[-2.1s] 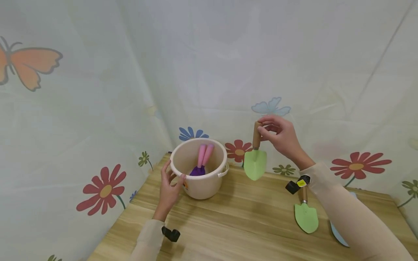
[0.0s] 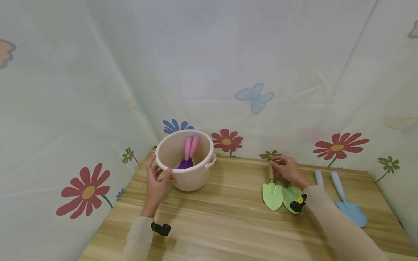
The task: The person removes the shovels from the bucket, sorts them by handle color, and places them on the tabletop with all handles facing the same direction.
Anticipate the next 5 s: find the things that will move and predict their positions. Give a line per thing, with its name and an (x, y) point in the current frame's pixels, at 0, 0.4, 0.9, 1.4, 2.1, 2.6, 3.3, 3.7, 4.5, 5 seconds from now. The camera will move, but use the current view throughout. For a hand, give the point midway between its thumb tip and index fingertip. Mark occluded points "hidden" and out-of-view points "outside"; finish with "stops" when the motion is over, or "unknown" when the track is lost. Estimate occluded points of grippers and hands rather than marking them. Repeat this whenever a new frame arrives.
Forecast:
right hand: (265, 161) (264, 164) (264, 164) (264, 164) (265, 163) (267, 162) (260, 145) (246, 135) (205, 123) (189, 125)

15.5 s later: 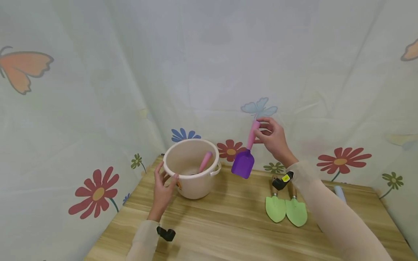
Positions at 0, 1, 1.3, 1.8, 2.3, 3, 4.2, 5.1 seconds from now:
purple shovel with pink handle: (248, 151) (251, 184) (252, 188) (251, 192) stops
right hand: (250, 126) (249, 159) (249, 164) (249, 168) (249, 170) (249, 172) (249, 169) (244, 157)

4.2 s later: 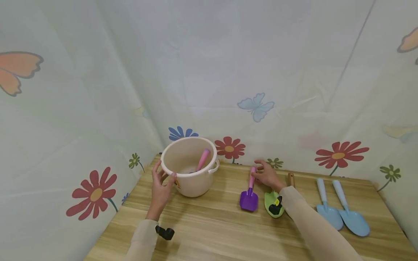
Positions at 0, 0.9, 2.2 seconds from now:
right hand: (248, 166) (242, 154) (207, 129)

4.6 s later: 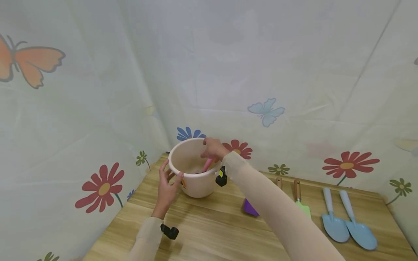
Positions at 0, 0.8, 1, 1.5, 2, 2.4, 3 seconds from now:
purple shovel with pink handle: (204, 170) (202, 170) (201, 170) (195, 170) (193, 171) (192, 171) (193, 156)
right hand: (198, 149) (198, 150) (196, 150) (191, 154) (188, 156) (187, 155) (191, 138)

